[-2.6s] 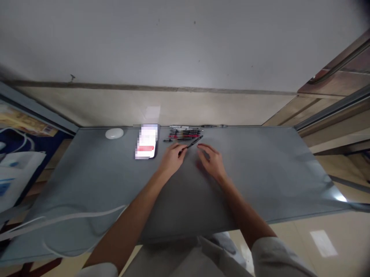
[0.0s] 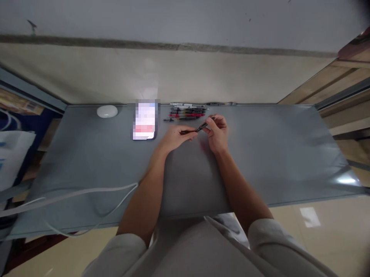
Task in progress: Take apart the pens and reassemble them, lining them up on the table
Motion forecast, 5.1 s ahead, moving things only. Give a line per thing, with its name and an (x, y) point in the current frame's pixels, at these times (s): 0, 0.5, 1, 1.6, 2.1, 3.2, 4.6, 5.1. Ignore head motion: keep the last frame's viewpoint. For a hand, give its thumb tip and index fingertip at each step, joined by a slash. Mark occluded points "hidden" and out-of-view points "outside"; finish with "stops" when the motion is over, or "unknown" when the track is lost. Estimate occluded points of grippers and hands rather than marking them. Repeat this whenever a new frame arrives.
clear pen barrel with black end: (186, 132) (189, 133) (191, 137) (191, 138) (188, 133) stops

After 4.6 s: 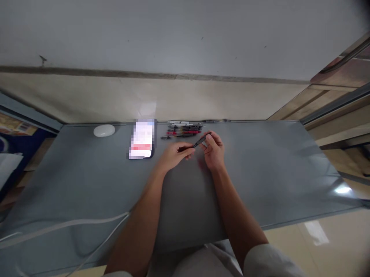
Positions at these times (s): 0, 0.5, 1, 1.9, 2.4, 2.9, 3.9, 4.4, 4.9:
clear pen barrel with black end: (185, 148) (186, 149) (186, 148) (187, 149) (188, 149) (189, 157) (187, 151) stops
black pen grip section: (200, 141) (201, 141) (201, 141) (201, 140) (201, 140) (204, 137) (204, 131) hidden hidden
black ink refill: hidden hidden hidden hidden hidden (195, 148) (187, 137) stops
left hand: (196, 150)/(196, 151) (195, 150)/(194, 146) (195, 150)/(195, 146) (197, 151)/(197, 148) (197, 150)/(197, 147) (196, 152)/(198, 145) (188, 148)/(189, 143) stops
right hand: (207, 137)/(210, 134) (207, 137)/(212, 136) (209, 136)/(212, 135) (209, 135)/(210, 133) (205, 137)/(209, 134) (209, 134)/(210, 128) (201, 132)/(201, 127) (202, 133)/(197, 133) (202, 133)/(197, 133)

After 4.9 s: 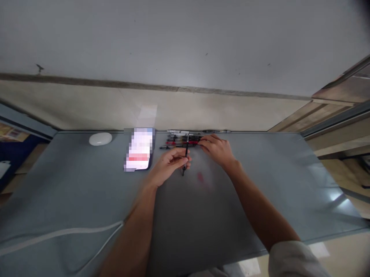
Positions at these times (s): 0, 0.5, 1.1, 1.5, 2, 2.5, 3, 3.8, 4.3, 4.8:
clear pen barrel with black end: (185, 162) (185, 162) (188, 170) (186, 173) (180, 168) (184, 158) (186, 162) stops
black ink refill: (187, 148) (190, 147) (200, 163) (202, 163) (208, 157) (202, 157) (201, 158) (202, 160) (202, 157) (202, 157)
left hand: (187, 160)/(188, 153) (190, 158)/(190, 153) (196, 171)/(200, 165) (196, 174)/(198, 172) (183, 160)/(185, 155) (184, 155)/(184, 147) stops
right hand: (203, 145)/(198, 144) (202, 148)/(202, 143) (205, 159)/(208, 155) (208, 159)/(212, 156) (215, 150)/(214, 147) (207, 152)/(205, 149) (205, 153)/(204, 151) (208, 152)/(207, 150) (209, 150)/(209, 147) (209, 150)/(209, 147)

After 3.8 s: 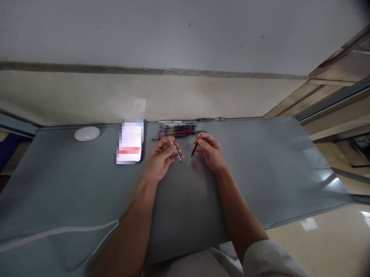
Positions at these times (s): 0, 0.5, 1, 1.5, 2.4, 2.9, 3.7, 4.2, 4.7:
black ink refill: (194, 149) (194, 146) (194, 146) (194, 144) (197, 144) (194, 145) (193, 144) (202, 131) (192, 138)
left hand: (176, 147)/(174, 140) (175, 146)/(171, 139) (176, 147)/(174, 140) (177, 148)/(175, 140) (171, 145)/(167, 139) (174, 146)/(170, 136) (180, 146)/(179, 137) (184, 148)/(188, 142) (183, 149)/(187, 142)
right hand: (199, 141)/(199, 138) (201, 138)/(201, 135) (200, 138)/(201, 135) (200, 138)/(199, 137) (203, 137)/(203, 136) (199, 141)/(200, 139) (201, 138)/(200, 136) (214, 126)/(215, 124) (203, 132)/(205, 131)

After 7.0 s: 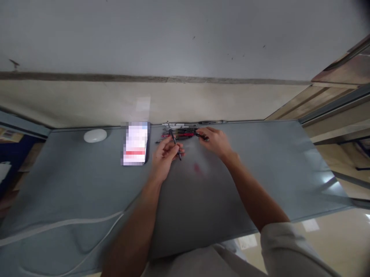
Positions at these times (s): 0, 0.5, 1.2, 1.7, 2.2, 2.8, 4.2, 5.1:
clear pen barrel with black end: (177, 150) (177, 158) (178, 161) (178, 159) (176, 153) (175, 151) (179, 154) (182, 150)
black pen grip section: (202, 136) (195, 145) (199, 152) (199, 148) (201, 138) (202, 136) (194, 143) (195, 143)
black ink refill: (172, 135) (172, 144) (173, 146) (178, 145) (185, 145) (187, 145) hidden hidden
left hand: (178, 147)/(174, 138) (178, 154)/(174, 143) (178, 158)/(175, 145) (181, 155)/(180, 144) (184, 152)/(187, 144) (182, 152)/(188, 144) (188, 155)/(190, 151) (191, 152)/(191, 149)
right hand: (201, 138)/(195, 132) (196, 145)/(196, 140) (199, 154)/(200, 146) (199, 148)/(203, 143) (205, 136)/(210, 129) (207, 134)/(215, 131) (200, 139)/(202, 137) (200, 138)/(203, 136)

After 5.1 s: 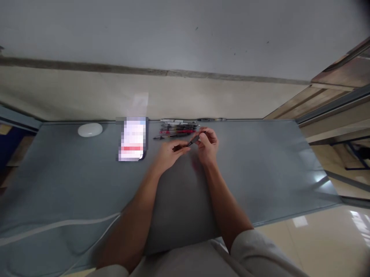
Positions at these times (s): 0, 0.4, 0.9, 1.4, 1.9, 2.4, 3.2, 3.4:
left hand: (190, 149)/(190, 146) (189, 152)/(194, 153) (188, 149)/(189, 145) (190, 151)/(191, 148) (187, 153)/(191, 156) (186, 149)/(187, 146) (187, 149)/(187, 145) (187, 151)/(189, 151)

